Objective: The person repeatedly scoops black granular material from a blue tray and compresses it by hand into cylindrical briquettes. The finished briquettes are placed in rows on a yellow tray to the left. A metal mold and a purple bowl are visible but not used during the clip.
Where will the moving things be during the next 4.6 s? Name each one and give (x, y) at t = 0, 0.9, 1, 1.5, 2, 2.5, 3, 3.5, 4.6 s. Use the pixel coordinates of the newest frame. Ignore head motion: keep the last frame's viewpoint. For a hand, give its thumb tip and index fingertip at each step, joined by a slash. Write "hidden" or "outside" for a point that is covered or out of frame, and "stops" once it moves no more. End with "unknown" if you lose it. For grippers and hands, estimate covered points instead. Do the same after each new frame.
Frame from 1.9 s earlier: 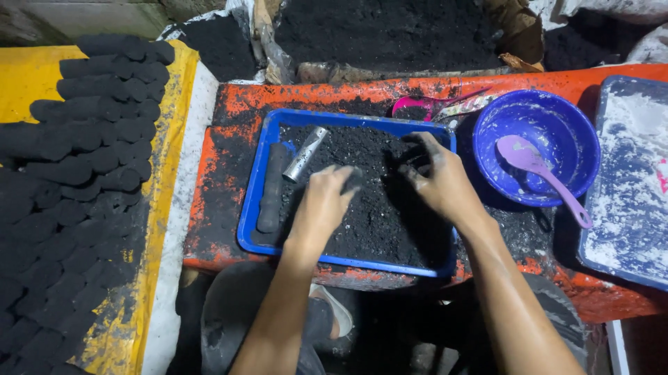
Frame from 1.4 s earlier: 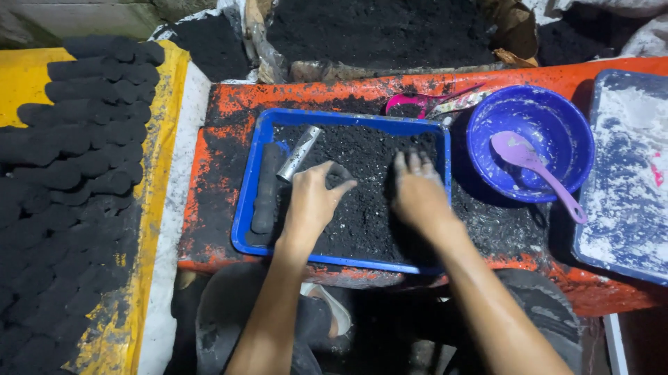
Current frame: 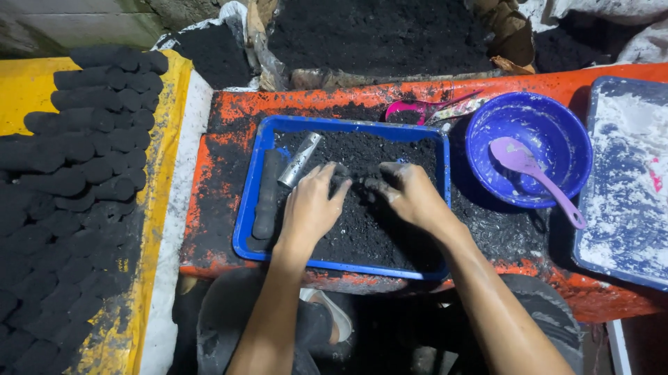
left hand: (347, 182)/(334, 168) (344, 183)/(333, 169) (344, 183)/(333, 169) (343, 182)/(332, 168) (343, 183)/(333, 169) (341, 183)/(333, 171) (340, 186)/(334, 170) (340, 192)/(329, 172) (343, 182)/(336, 192)
right hand: (377, 185)/(376, 169) (379, 178)/(368, 167) (379, 168)/(371, 161) (386, 173)/(376, 163) (381, 171)/(378, 177) (368, 181)/(363, 171) (360, 190)/(362, 181) (369, 178)/(370, 164) (370, 177)/(370, 173)

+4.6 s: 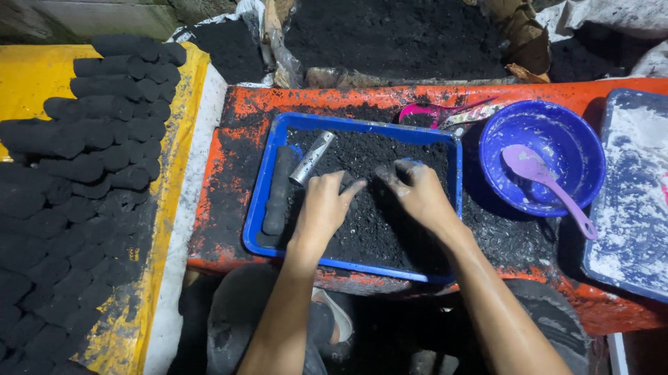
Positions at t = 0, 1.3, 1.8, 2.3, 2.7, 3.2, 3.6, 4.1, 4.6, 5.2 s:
left hand: (358, 182)/(350, 192) (353, 174)/(345, 156) (354, 177)/(348, 160) (342, 172)/(342, 157) (344, 187)/(353, 165) (344, 189)/(355, 166) (344, 238)/(331, 205) (353, 210)/(345, 188) (367, 205)/(357, 188) (363, 192)/(363, 184)
right hand: (385, 178)/(385, 174) (391, 205)/(388, 172) (396, 184)/(395, 166) (390, 176)/(389, 165) (392, 183)/(390, 165) (417, 241)/(414, 205) (423, 225)/(425, 197) (430, 217)/(430, 188) (419, 218)/(413, 182) (418, 215)/(411, 184)

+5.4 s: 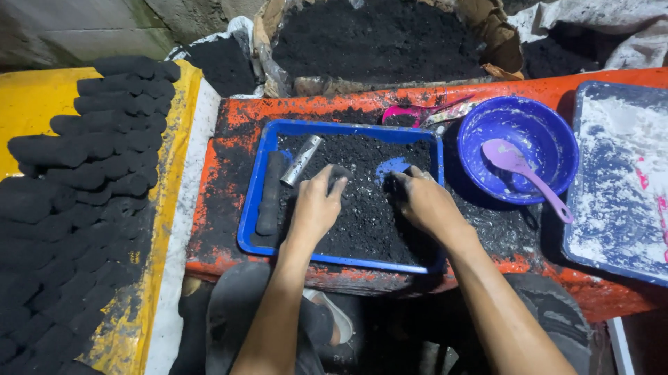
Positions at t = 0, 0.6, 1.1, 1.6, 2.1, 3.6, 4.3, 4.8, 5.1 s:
left hand: (345, 181)/(347, 174) (335, 179)/(338, 165) (329, 172)/(326, 164) (321, 232)/(318, 197) (320, 232)/(317, 208) (320, 225)/(312, 207) (329, 184)/(326, 181) (349, 187)/(330, 175) (344, 175)/(338, 172)
right hand: (404, 208)/(398, 177) (380, 188)/(378, 180) (366, 181)/(365, 174) (365, 215)/(360, 175) (365, 216)/(356, 176) (363, 180)/(371, 166) (360, 177)/(364, 164) (360, 180)/(357, 171) (364, 182)/(365, 162)

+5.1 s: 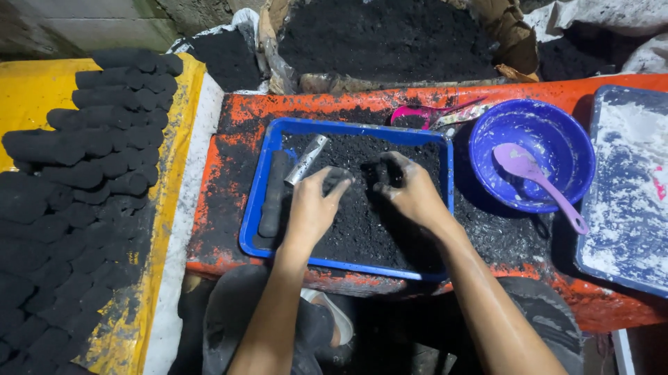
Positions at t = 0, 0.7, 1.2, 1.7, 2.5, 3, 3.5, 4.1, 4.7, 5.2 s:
left hand: (351, 178)/(344, 174) (317, 223)/(313, 202) (320, 238)/(322, 222) (338, 186)/(332, 184) (321, 176)/(312, 175) (287, 230)/(284, 208) (290, 250)/(296, 229) (291, 251)/(285, 236) (317, 220)/(306, 215) (340, 190)/(336, 176)
right hand: (371, 185)/(372, 164) (376, 189)/(379, 166) (340, 218)/(333, 193) (366, 173)/(363, 166) (347, 229)/(336, 228) (354, 231)/(338, 222) (358, 243)/(347, 222) (370, 222)/(358, 193) (366, 212)/(358, 185) (371, 199)/(369, 172)

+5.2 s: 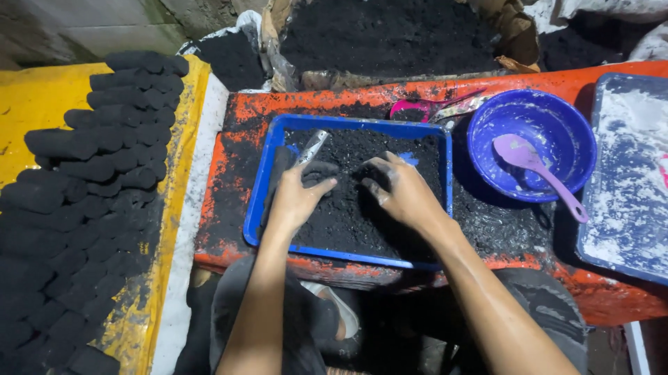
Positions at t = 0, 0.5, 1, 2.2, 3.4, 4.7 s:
left hand: (336, 180)/(333, 167) (347, 185)/(334, 164) (310, 166)/(304, 163) (309, 170)/(308, 167) (302, 238)/(305, 233) (294, 217)/(295, 207)
right hand: (368, 189)/(365, 163) (355, 184)/(352, 169) (310, 234)/(304, 232) (353, 162)/(349, 133) (400, 145)/(398, 131) (388, 159)/(386, 143)

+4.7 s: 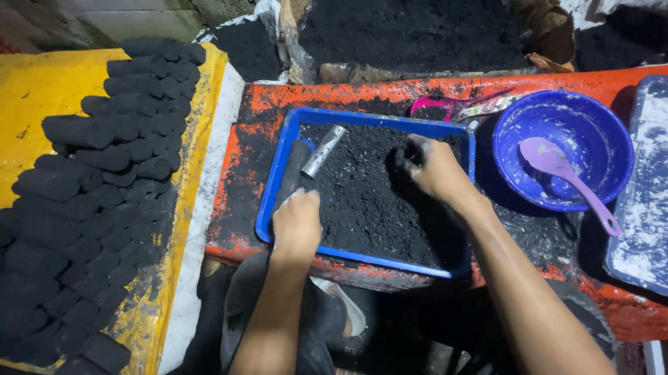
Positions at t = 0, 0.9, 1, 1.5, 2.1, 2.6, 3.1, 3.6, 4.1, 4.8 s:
left hand: (310, 216)/(311, 206) (379, 163)/(369, 162) (375, 160)/(368, 160) (361, 163)/(358, 162) (324, 136)/(321, 129) (311, 134)/(312, 129) (319, 155)/(315, 146) (300, 201)/(301, 193) (335, 185)/(322, 185) (334, 193)/(328, 180)
right hand: (410, 161)/(409, 144) (391, 160)/(392, 144) (387, 155)/(388, 141) (390, 172)/(389, 145) (299, 221)/(304, 225) (329, 178)/(325, 151) (369, 166)/(370, 146) (378, 148)/(389, 138) (418, 129)/(426, 123) (413, 146)/(416, 132)

